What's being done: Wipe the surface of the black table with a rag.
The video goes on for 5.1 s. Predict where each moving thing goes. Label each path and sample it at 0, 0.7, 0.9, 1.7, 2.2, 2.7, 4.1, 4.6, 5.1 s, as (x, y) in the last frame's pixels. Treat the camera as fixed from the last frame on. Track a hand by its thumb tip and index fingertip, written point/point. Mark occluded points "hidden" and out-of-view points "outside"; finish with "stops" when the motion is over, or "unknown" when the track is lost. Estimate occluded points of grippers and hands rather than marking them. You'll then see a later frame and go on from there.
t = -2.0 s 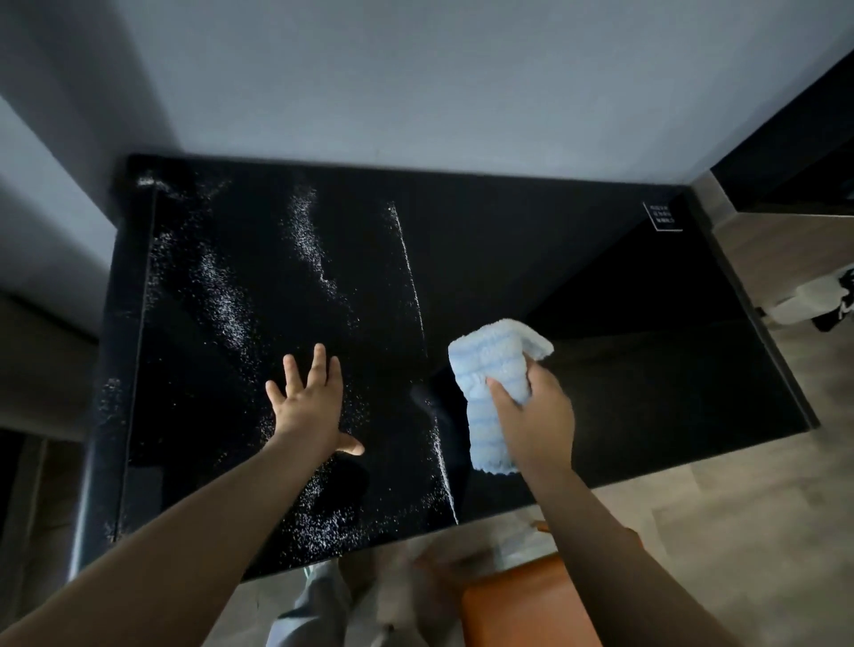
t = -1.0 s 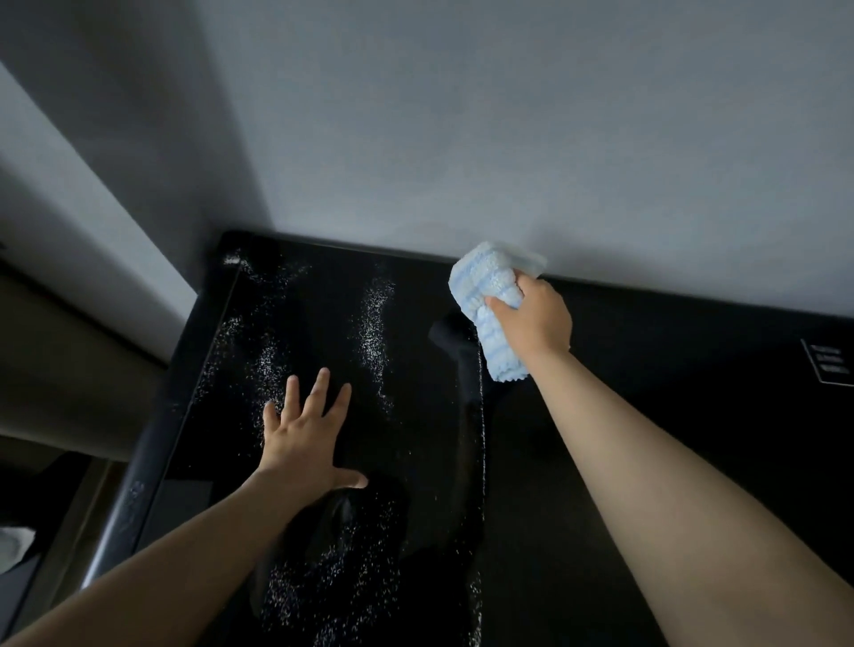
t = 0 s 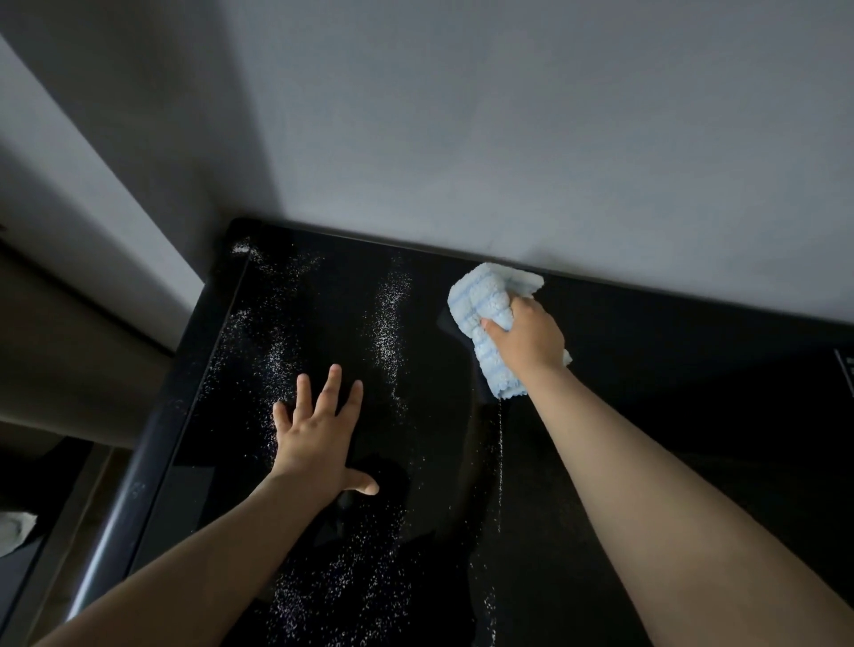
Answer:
light blue striped rag: (494, 321) (498, 450) (498, 479) (492, 598) outside outside outside (382, 490) (421, 309)
left hand: (379, 484)/(355, 374) (385, 491)/(363, 398) (370, 549)/(356, 444) (348, 626)/(346, 483) (353, 628)/(343, 511) outside outside/(141, 567) (203, 555)/(197, 452) (263, 482)/(243, 369)
right hand: (486, 316)/(501, 308) (486, 441)/(506, 409) (485, 470)/(507, 434) (482, 592)/(510, 547) outside/(507, 644) outside outside (378, 468)/(397, 467) (416, 295)/(437, 288)

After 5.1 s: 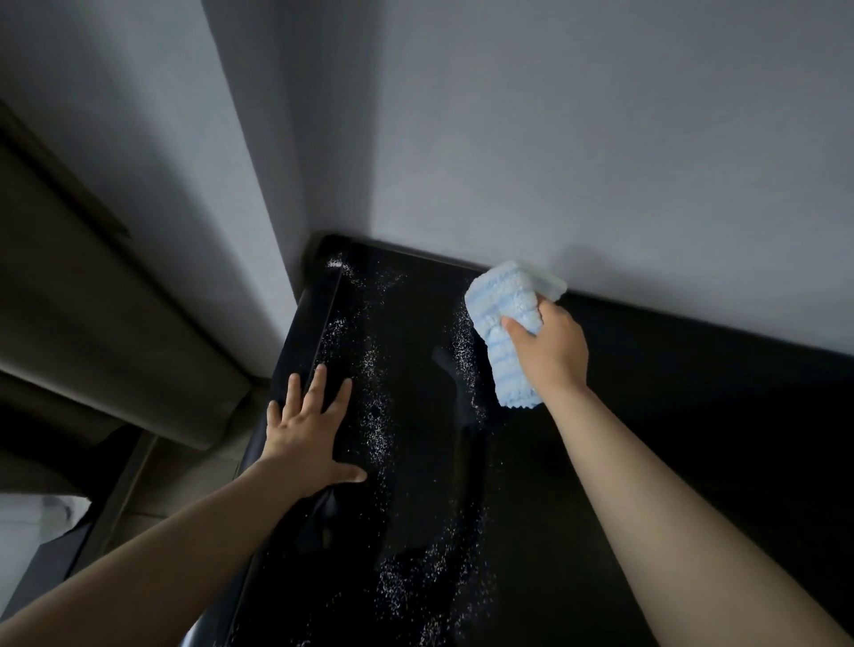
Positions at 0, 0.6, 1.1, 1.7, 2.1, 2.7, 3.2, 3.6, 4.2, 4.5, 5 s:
light blue striped rag: (510, 328) (503, 284) (499, 313) (494, 381) (494, 440) (490, 521) (485, 619) outside outside outside outside
left hand: (368, 474)/(347, 373) (363, 478)/(347, 375) (363, 479)/(349, 375) (362, 480)/(349, 375) (369, 483)/(351, 382) (322, 638)/(324, 507) outside/(318, 511) outside/(319, 507) outside/(323, 509) stops
right hand: (509, 315)/(523, 310) (499, 275)/(516, 257) (491, 305)/(504, 296) (487, 372)/(503, 348) (486, 432)/(505, 400) (482, 511)/(502, 475) (475, 612)/(502, 565) outside/(503, 626) outside outside outside

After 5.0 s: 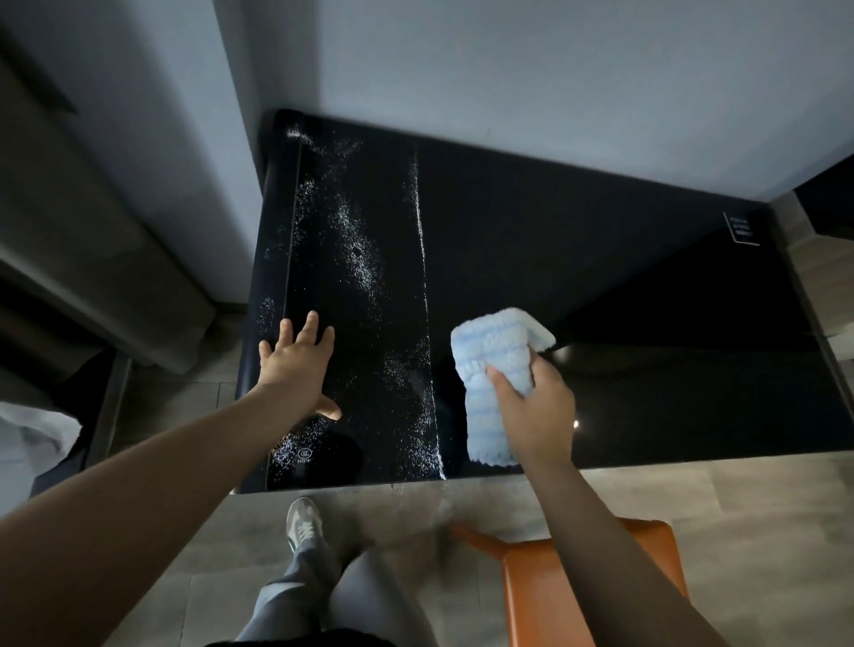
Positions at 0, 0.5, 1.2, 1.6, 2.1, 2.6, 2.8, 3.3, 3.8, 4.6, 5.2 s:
light blue striped rag: (494, 382) (467, 218) (423, 133) (416, 144) (420, 184) (428, 248) (430, 268) (434, 329) (438, 391) (443, 485) (451, 444)
left hand: (340, 416)/(329, 323) (338, 336)/(317, 273) (338, 308)/(315, 226) (337, 308)/(314, 226) (336, 309)/(313, 226) (338, 314)/(313, 242) (337, 339)/(317, 267) (337, 418)/(325, 334) (334, 441)/(318, 344) stops
right hand: (493, 367)/(506, 362) (464, 205)/(474, 203) (418, 121)/(426, 114) (410, 134)/(417, 135) (412, 177)/(422, 169) (418, 241)/(430, 219) (420, 262)/(431, 238) (424, 323)/(439, 296) (428, 385)/(446, 355) (436, 480)/(448, 441) (450, 436)/(461, 423)

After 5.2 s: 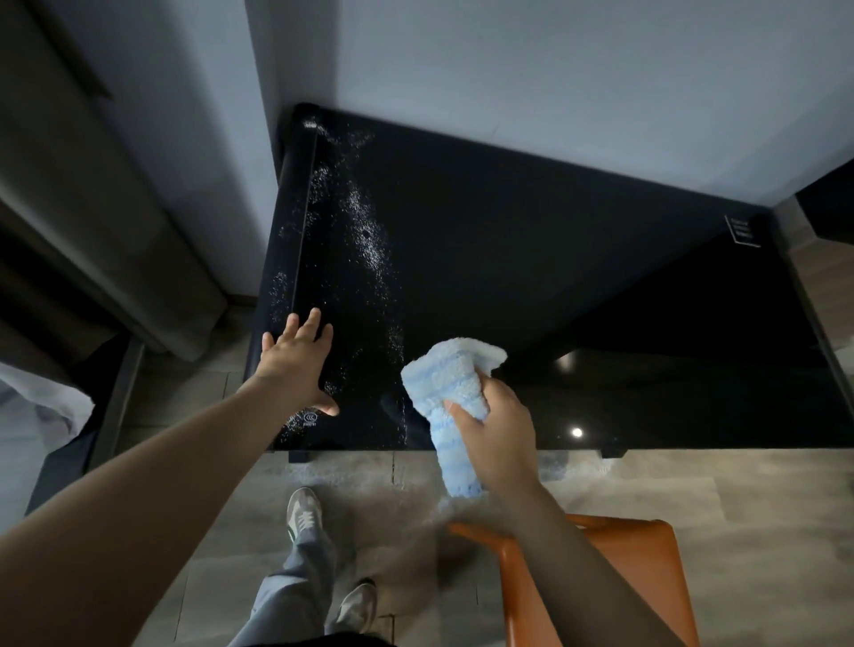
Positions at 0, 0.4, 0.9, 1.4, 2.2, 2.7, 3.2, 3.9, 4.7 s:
light blue striped rag: (451, 408) (451, 290) (435, 176) (411, 124) (407, 163) (408, 199) (409, 243) (408, 292) (401, 392)
left hand: (339, 413)/(328, 319) (352, 335)/(332, 290) (350, 294)/(318, 211) (348, 293)/(316, 217) (348, 295)/(316, 218) (346, 295)/(315, 219) (345, 296)/(314, 218) (336, 355)/(314, 283) (320, 390)/(305, 301)
right hand: (450, 400)/(461, 389) (448, 277)/(458, 268) (432, 164)/(439, 155) (406, 117)/(409, 109) (398, 155)/(400, 151) (398, 194)/(400, 178) (399, 239)/(401, 215) (397, 291)/(400, 263) (390, 392)/(397, 357)

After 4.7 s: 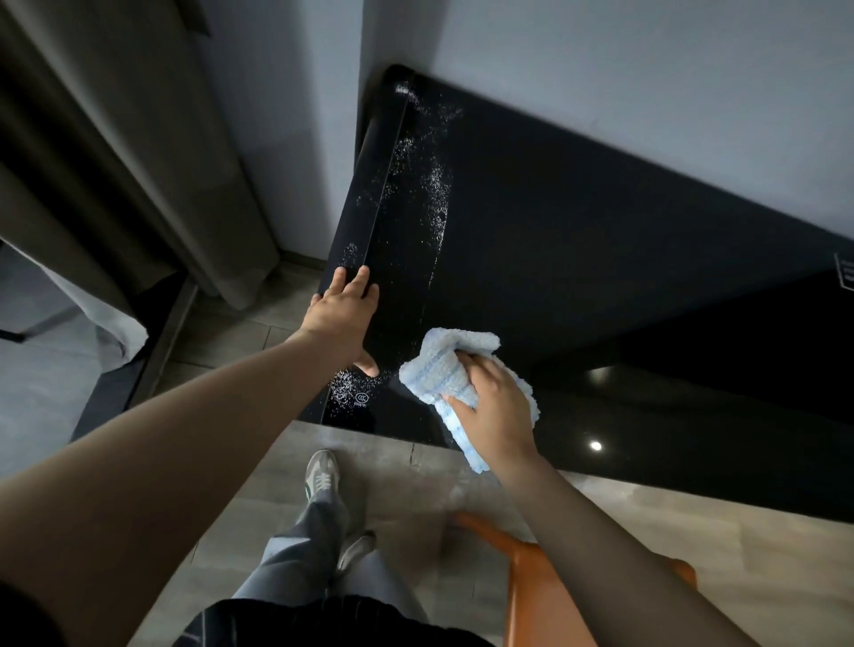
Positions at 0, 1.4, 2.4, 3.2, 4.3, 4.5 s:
light blue striped rag: (456, 392) (432, 388) (483, 168) (472, 100) (452, 171) (449, 190)
left hand: (375, 375)/(373, 280) (251, 353)/(250, 283) (355, 209)/(360, 177) (360, 217)/(391, 144) stops
right hand: (446, 390)/(457, 354) (437, 354)/(498, 294) (494, 129)/(521, 106) (475, 69)/(491, 49) (440, 155)/(460, 131) (436, 174)/(459, 150)

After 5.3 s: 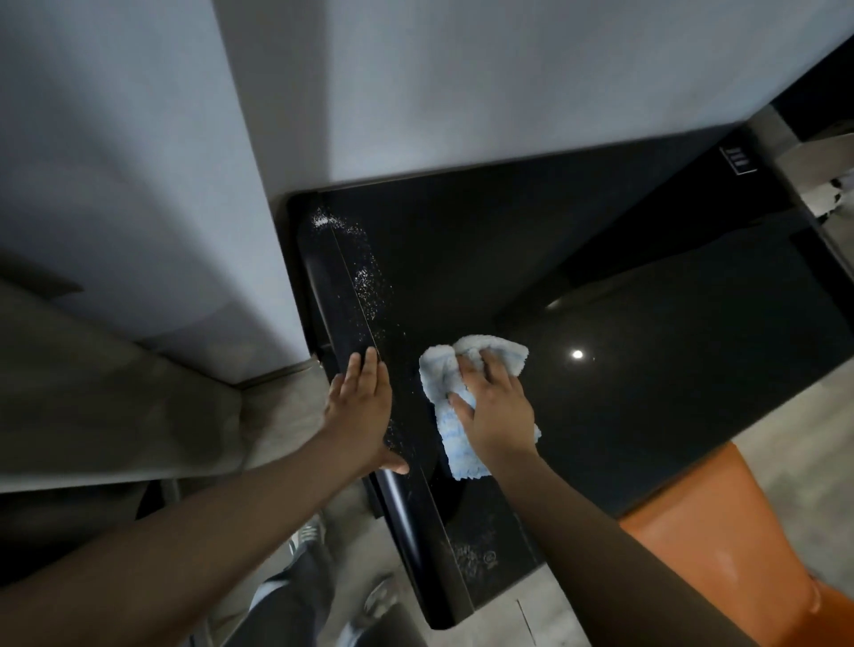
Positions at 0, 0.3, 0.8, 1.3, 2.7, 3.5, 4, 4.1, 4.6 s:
light blue striped rag: (470, 400) (487, 442) (517, 522) (544, 581) (459, 325) (363, 214) (379, 256) (385, 268) (408, 326)
left hand: (410, 465)/(380, 356) (411, 483)/(378, 366) (408, 491)/(384, 371) (409, 496)/(384, 374) (383, 424)/(360, 346) (341, 375)/(305, 320) (353, 368)/(320, 312) (361, 374)/(329, 309) (364, 396)/(344, 309)
right hand: (451, 393)/(462, 349) (469, 434)/(481, 391) (503, 516)/(516, 471) (530, 568)/(545, 519) (455, 304)/(473, 258) (348, 203)/(346, 167) (363, 243)/(363, 214) (368, 255)/(369, 227) (391, 318)/(392, 280)

